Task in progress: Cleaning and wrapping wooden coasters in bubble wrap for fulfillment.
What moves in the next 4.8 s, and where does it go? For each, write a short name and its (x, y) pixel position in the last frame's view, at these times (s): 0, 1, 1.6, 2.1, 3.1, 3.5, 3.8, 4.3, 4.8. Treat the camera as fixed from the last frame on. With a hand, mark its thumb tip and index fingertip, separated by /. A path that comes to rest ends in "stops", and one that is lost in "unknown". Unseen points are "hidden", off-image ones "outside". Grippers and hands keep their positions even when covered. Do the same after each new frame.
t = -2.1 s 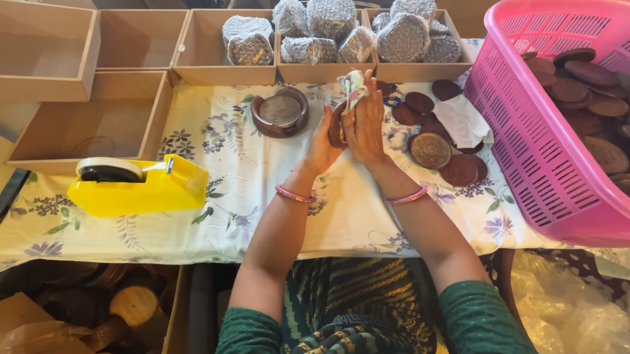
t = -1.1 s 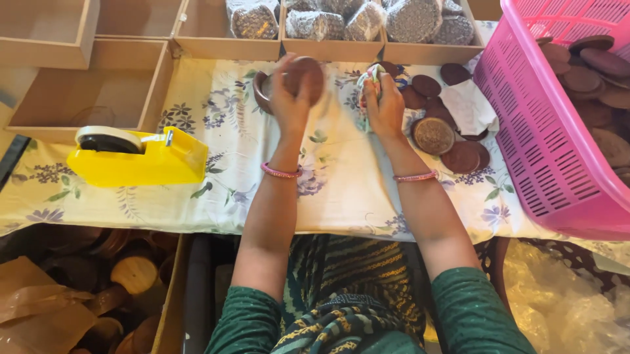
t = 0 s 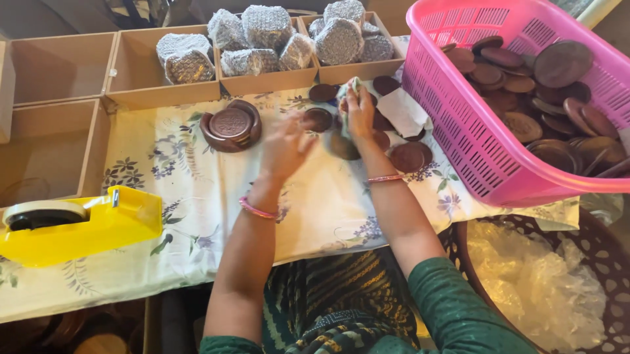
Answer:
floral cleaning cloth: (348, 96) (293, 102) (297, 98) (298, 109) (302, 120) (274, 110) (273, 126) (264, 117) (303, 122)
dusty tan wooden coaster: (344, 146) (294, 130) (295, 130) (262, 116) (301, 142) (271, 136) (251, 118) (264, 127) (289, 121)
left hand: (314, 139)/(309, 119) (278, 119)/(298, 113) (282, 117)/(297, 108) (241, 114)/(257, 103) (292, 120)/(309, 117) (258, 113)/(282, 106) (224, 113)/(252, 101) (240, 110)/(271, 103) (297, 124)/(295, 108)
right hand: (349, 88)/(346, 85) (286, 127)/(286, 108) (304, 109)/(296, 90) (297, 122)/(289, 112) (304, 115)/(300, 104) (275, 141)/(268, 114) (287, 149)/(270, 141) (271, 144)/(257, 126) (299, 102)/(298, 93)

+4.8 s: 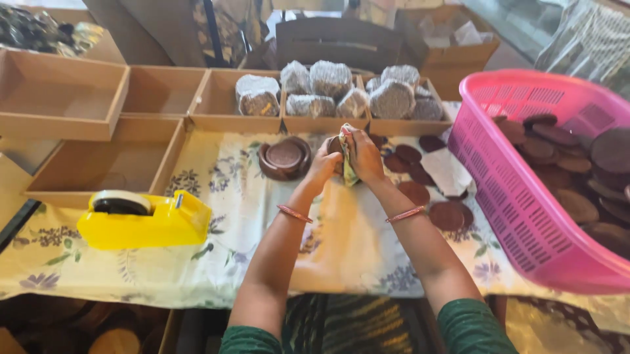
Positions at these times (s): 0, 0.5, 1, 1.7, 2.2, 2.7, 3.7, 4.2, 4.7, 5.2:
floral cleaning cloth: (348, 153) (340, 149) (344, 143) (328, 127) (345, 135) (379, 126) (309, 143) (312, 152) (312, 143) (332, 139)
round wooden coaster holder: (285, 159) (285, 159) (285, 159) (285, 159) (285, 159) (284, 144) (312, 158) (311, 158) (313, 159) (318, 157)
dusty tan wooden coaster: (337, 150) (336, 162) (340, 165) (337, 161) (335, 158) hidden hidden hidden hidden (317, 146)
left hand: (342, 154)/(343, 140) (344, 168)/(336, 160) (350, 173)/(340, 165) (344, 143)/(326, 133) (334, 150)/(341, 140) (266, 127)/(260, 126) (324, 167)/(305, 136) (320, 169)/(304, 134) (328, 168)/(305, 134) (326, 164)/(307, 133)
right hand: (348, 135)/(348, 127) (343, 135)/(341, 141) (357, 127)/(355, 141) (331, 141)/(337, 119) (345, 132)/(342, 127) (364, 131)/(370, 121) (324, 149)/(321, 145) (327, 164)/(326, 156) (326, 148)/(321, 143) (346, 143)/(343, 136)

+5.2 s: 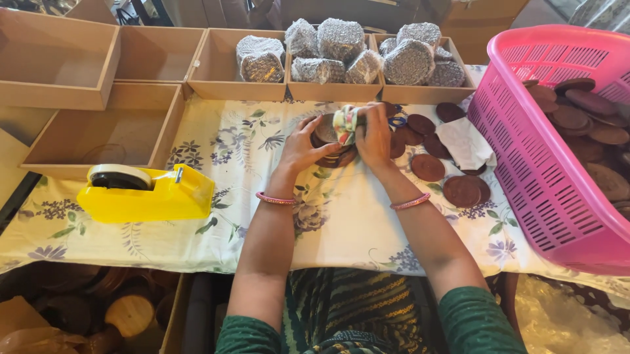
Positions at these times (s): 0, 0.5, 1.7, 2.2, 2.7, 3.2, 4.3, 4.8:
floral cleaning cloth: (345, 123) (334, 121) (321, 129) (354, 126) (337, 117) (338, 132) (344, 142) (330, 122)
right hand: (361, 128)/(358, 120) (327, 134)/(327, 118) (332, 144)/(317, 136) (360, 127)/(355, 129) (322, 138)/(322, 123) (325, 136)/(336, 135) (335, 137)/(352, 144) (324, 139)/(326, 120)

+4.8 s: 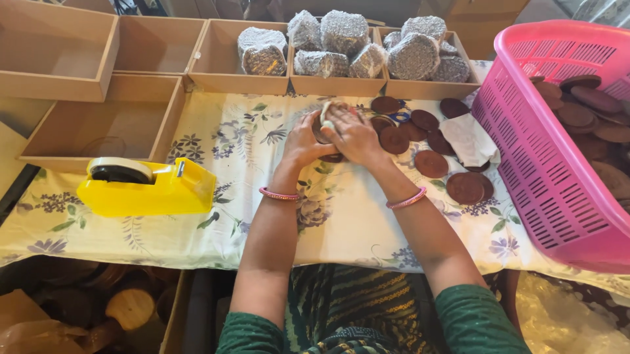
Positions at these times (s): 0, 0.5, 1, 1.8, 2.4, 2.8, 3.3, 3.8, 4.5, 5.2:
floral cleaning cloth: (330, 116) (337, 130) (328, 119) (351, 111) (343, 130) (324, 144) (325, 125) (340, 133) (370, 108) (354, 130)
left hand: (337, 148)/(317, 110) (334, 145)/(318, 110) (338, 157)/(312, 97) (337, 154)/(322, 113) (336, 152)/(322, 114) (332, 148)/(319, 106) (338, 161)/(305, 94) (339, 159)/(323, 106) (343, 159)/(320, 109) (341, 160)/(310, 96)
right hand: (324, 134)/(326, 115) (328, 129)/(342, 133) (321, 136)/(328, 114) (367, 112)/(360, 105) (334, 127)/(355, 129) (320, 138)/(338, 144) (323, 137)/(320, 118) (343, 131)/(340, 134) (364, 113)/(370, 104) (368, 136)/(358, 138)

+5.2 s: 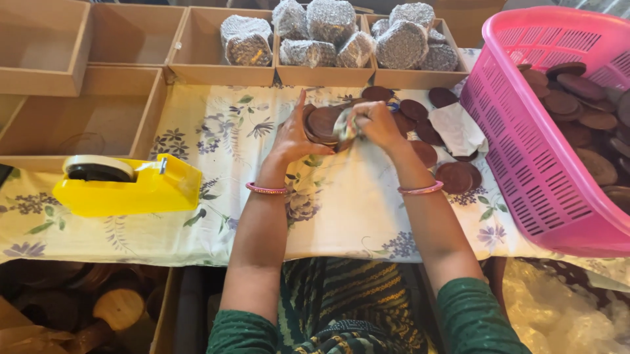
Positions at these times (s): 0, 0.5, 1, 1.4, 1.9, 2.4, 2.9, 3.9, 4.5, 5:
floral cleaning cloth: (345, 125) (336, 110) (353, 108) (346, 113) (330, 122) (359, 93) (345, 136) (349, 96) (336, 108) (355, 106)
round wooden coaster holder: (328, 130) (326, 133) (332, 133) (329, 131) (320, 145) (332, 122) (322, 112) (335, 138) (294, 110) (334, 136)
reddish-brown wooden coaster: (325, 122) (327, 124) (329, 125) (329, 122) (319, 140) (329, 122) (318, 114) (334, 134) (290, 109) (332, 133)
left hand: (331, 155)/(299, 89) (334, 158)/(299, 90) (335, 161)/(312, 95) (332, 136)/(313, 93) (309, 117)/(312, 117) (303, 110)/(304, 98) (291, 105)/(289, 92) (314, 114)/(321, 108) (266, 110)/(263, 104) (312, 114)/(318, 104)
right hand: (358, 130)/(348, 133) (314, 121)/(324, 96) (360, 110)/(356, 103) (363, 102)/(351, 102) (341, 111)/(334, 108) (369, 102)/(338, 91) (359, 113)/(352, 111) (372, 103)/(345, 100) (338, 124)/(344, 134) (380, 106)/(365, 103)

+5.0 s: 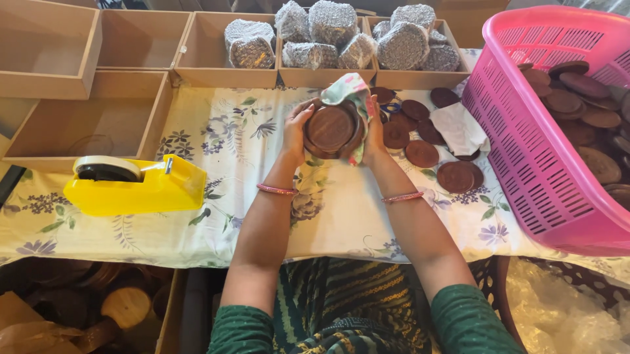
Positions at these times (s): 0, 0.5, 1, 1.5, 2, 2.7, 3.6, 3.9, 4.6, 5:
floral cleaning cloth: (351, 100) (314, 105) (331, 114) (321, 106) (329, 100) (340, 99) (327, 130) (336, 113) (331, 121) (345, 112)
round wooden coaster holder: (332, 131) (284, 108) (325, 138) (312, 123) (321, 129) (322, 120) (300, 109) (309, 111) (307, 101) (318, 120)
reddish-brown wooden coaster: (330, 128) (279, 106) (323, 136) (322, 133) (321, 130) (329, 126) (305, 110) (311, 111) (308, 100) (317, 118)
left hand: (309, 109)/(315, 100) (258, 106)/(256, 99) (308, 110)/(313, 102) (287, 105)/(289, 100) (301, 107)/(307, 102) (315, 105)/(310, 93) (288, 103)/(287, 99) (292, 103)/(294, 96) (292, 100)/(274, 97) (300, 109)/(294, 99)
right hand: (376, 99)/(362, 97) (352, 125)/(345, 106) (345, 107)/(343, 94) (325, 120)/(337, 104) (348, 107)/(353, 99) (355, 107)/(359, 100) (333, 135)/(319, 135) (345, 113)/(342, 96) (327, 116)/(340, 101) (347, 114)/(347, 105)

